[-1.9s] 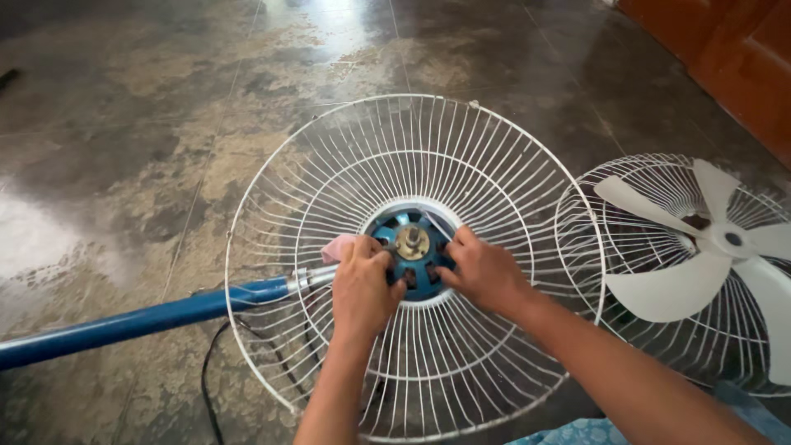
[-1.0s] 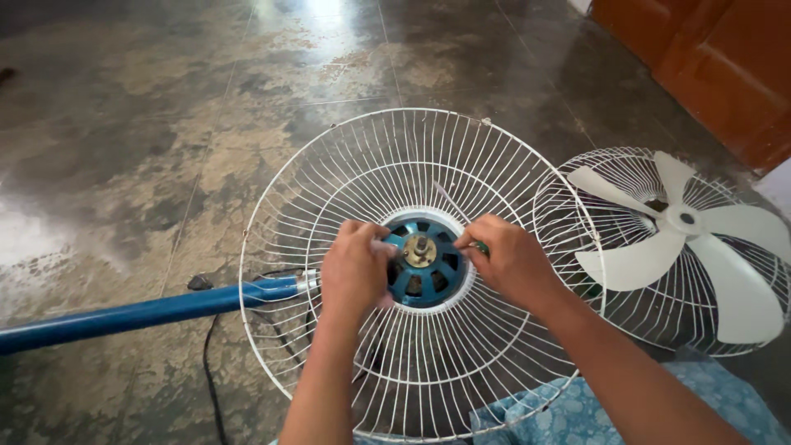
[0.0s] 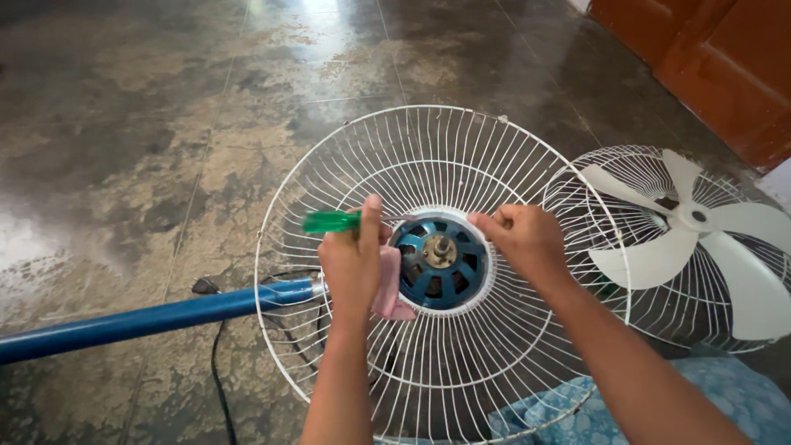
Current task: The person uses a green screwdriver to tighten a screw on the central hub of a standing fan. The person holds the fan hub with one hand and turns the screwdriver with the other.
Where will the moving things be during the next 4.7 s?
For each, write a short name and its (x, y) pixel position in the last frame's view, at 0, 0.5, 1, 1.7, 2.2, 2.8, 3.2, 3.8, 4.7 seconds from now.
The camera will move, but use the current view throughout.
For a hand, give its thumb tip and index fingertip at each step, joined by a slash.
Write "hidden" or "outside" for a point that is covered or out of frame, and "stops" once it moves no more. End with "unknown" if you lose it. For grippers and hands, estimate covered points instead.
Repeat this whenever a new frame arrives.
green-handled screwdriver: (353, 221) (360, 219) (382, 216) (387, 222) (414, 226) (419, 216) (419, 205) (419, 215) (417, 215)
pink cloth: (387, 284) (393, 292) (402, 304) (400, 306) (359, 268) (357, 266) (356, 264) stops
left hand: (374, 199)/(381, 223) (381, 205)/(380, 238) (407, 209)/(397, 237) (414, 224)/(396, 228) (431, 234)/(429, 224) (426, 233)/(423, 213) (425, 236)/(418, 225) (408, 240)/(406, 213) (423, 249)/(417, 242)
right hand: (476, 226)/(501, 244) (453, 237)/(442, 230) (451, 237)/(439, 228) (452, 238)/(439, 230) (449, 240)/(438, 230) (448, 237)/(441, 223) (422, 216)/(390, 185) (424, 223)/(392, 202) (422, 214)/(389, 174)

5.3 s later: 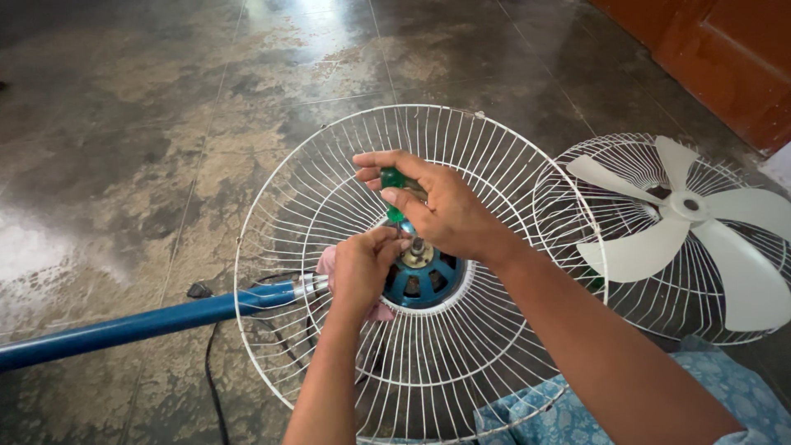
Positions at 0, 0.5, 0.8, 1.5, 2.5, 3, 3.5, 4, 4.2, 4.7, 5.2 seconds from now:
left hand: (406, 241)/(400, 234) (405, 243)/(399, 237) (402, 245)/(398, 237) (402, 245)/(392, 246) (398, 244)/(392, 243) (401, 243)/(395, 240) (401, 245)/(392, 248) (404, 246)/(396, 243) stops
right hand: (388, 197)/(358, 160) (393, 193)/(371, 174) (391, 194)/(376, 175) (375, 208)/(345, 192) (367, 197)/(333, 171) (388, 206)/(370, 196) (389, 210)/(365, 193) (388, 199)/(354, 169) (384, 181)/(350, 150) (386, 187)/(359, 170) (395, 209)/(378, 198)

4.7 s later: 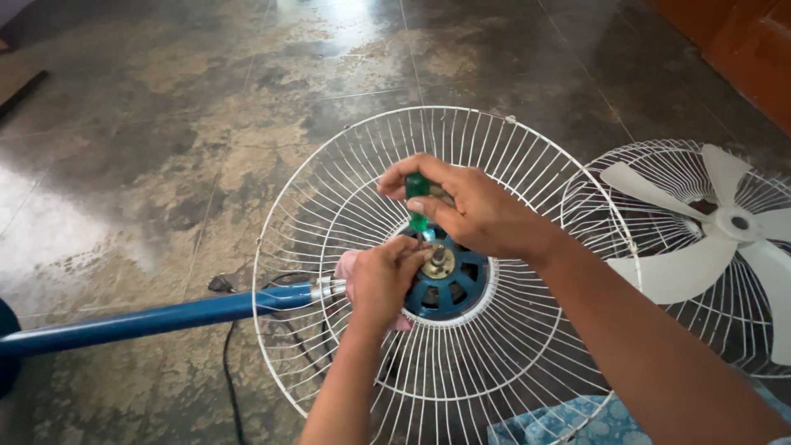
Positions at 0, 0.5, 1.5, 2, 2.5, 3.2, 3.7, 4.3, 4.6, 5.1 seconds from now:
green-handled screwdriver: (419, 213) (424, 222) (426, 219) (440, 213) (436, 224) (432, 235) (458, 215) (467, 210) (458, 210) (444, 220)
left hand: (427, 254)/(419, 247) (424, 258)/(420, 249) (426, 259)/(424, 247) (425, 257)/(425, 246) (421, 261)/(425, 248) (425, 260)/(423, 250) (416, 260)/(423, 246) (421, 269)/(420, 244) stops
right hand: (413, 203)/(386, 183) (423, 226)/(404, 214) (422, 169)/(415, 204) (422, 175)/(421, 209) (421, 173)/(437, 215) (416, 182)/(429, 225) (451, 178)/(444, 226) (493, 136)/(489, 176) (476, 138)/(478, 180) (449, 157)/(452, 201)

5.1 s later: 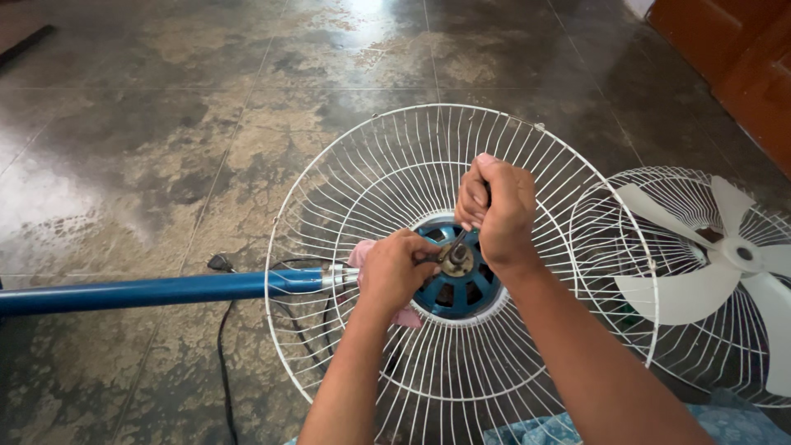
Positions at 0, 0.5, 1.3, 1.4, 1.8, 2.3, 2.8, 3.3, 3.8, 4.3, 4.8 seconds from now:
green-handled screwdriver: (476, 220) (474, 222) (452, 233) (448, 234) (497, 210) (480, 211) (468, 215) (475, 211) (470, 210) (475, 212) (468, 239)
left hand: (436, 274)/(438, 249) (437, 273)/(438, 249) (434, 262)/(426, 255) (435, 266)/(430, 254) (427, 264)/(439, 240) (436, 262)/(443, 243) (446, 248)/(452, 241) (443, 255)/(445, 244) (443, 252)/(449, 241) (445, 253)/(448, 242) (441, 256)/(442, 247)
right hand: (488, 158)/(486, 201) (484, 161)/(483, 205) (429, 216)/(439, 251) (437, 199)/(442, 244) (534, 150)/(513, 203) (500, 155)/(486, 209) (477, 166)/(467, 220) (485, 156)/(478, 210) (478, 154)/(471, 209) (491, 156)/(480, 210) (478, 192)/(460, 236)

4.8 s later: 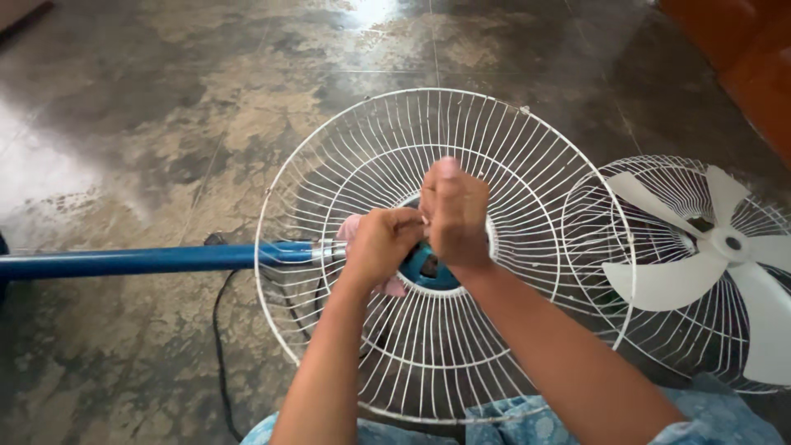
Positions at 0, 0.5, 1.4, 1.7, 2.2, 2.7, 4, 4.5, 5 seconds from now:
green-handled screwdriver: (442, 210) (465, 206) (497, 191) (515, 207) (515, 196) (511, 198) (475, 180) (502, 188) (505, 200)
pink cloth: (350, 232) (343, 236) (346, 251) (352, 236) stops
left hand: (422, 232)/(423, 224) (417, 243)/(421, 214) (434, 241)/(423, 208) (438, 252)/(430, 218) (432, 252)/(431, 220) stops
right hand: (452, 164)/(435, 208) (501, 156)/(466, 193) (505, 202)/(492, 194) (517, 217)/(509, 208) (511, 212)/(488, 202) (504, 214)/(501, 210) (477, 217)/(492, 210) (498, 212)/(500, 209) (502, 211)/(506, 209)

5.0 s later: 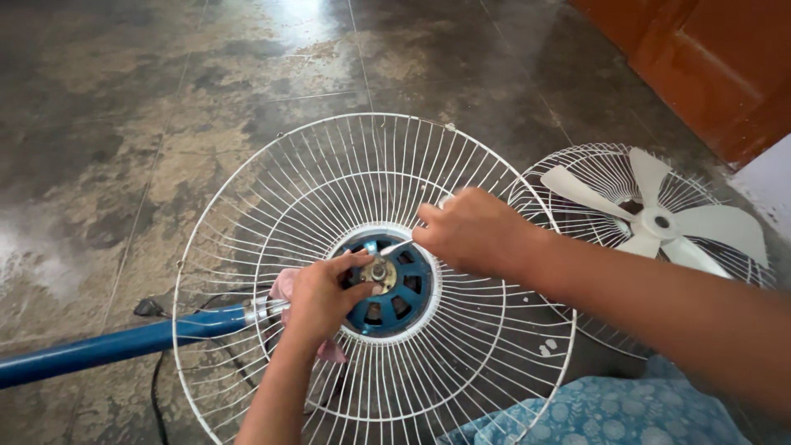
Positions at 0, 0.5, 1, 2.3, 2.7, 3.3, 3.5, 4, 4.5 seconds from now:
green-handled screwdriver: (435, 231) (450, 257) (446, 264) (457, 246) (449, 240) (446, 243) (443, 243) (397, 229) (441, 247)
right hand: (433, 243)/(438, 241) (446, 267)/(429, 254) (443, 273)/(424, 259) (449, 258)/(428, 243) (433, 253)/(418, 237) (431, 260)/(435, 254) (429, 257)/(436, 252) (397, 267)/(412, 262) (395, 271)/(388, 267)

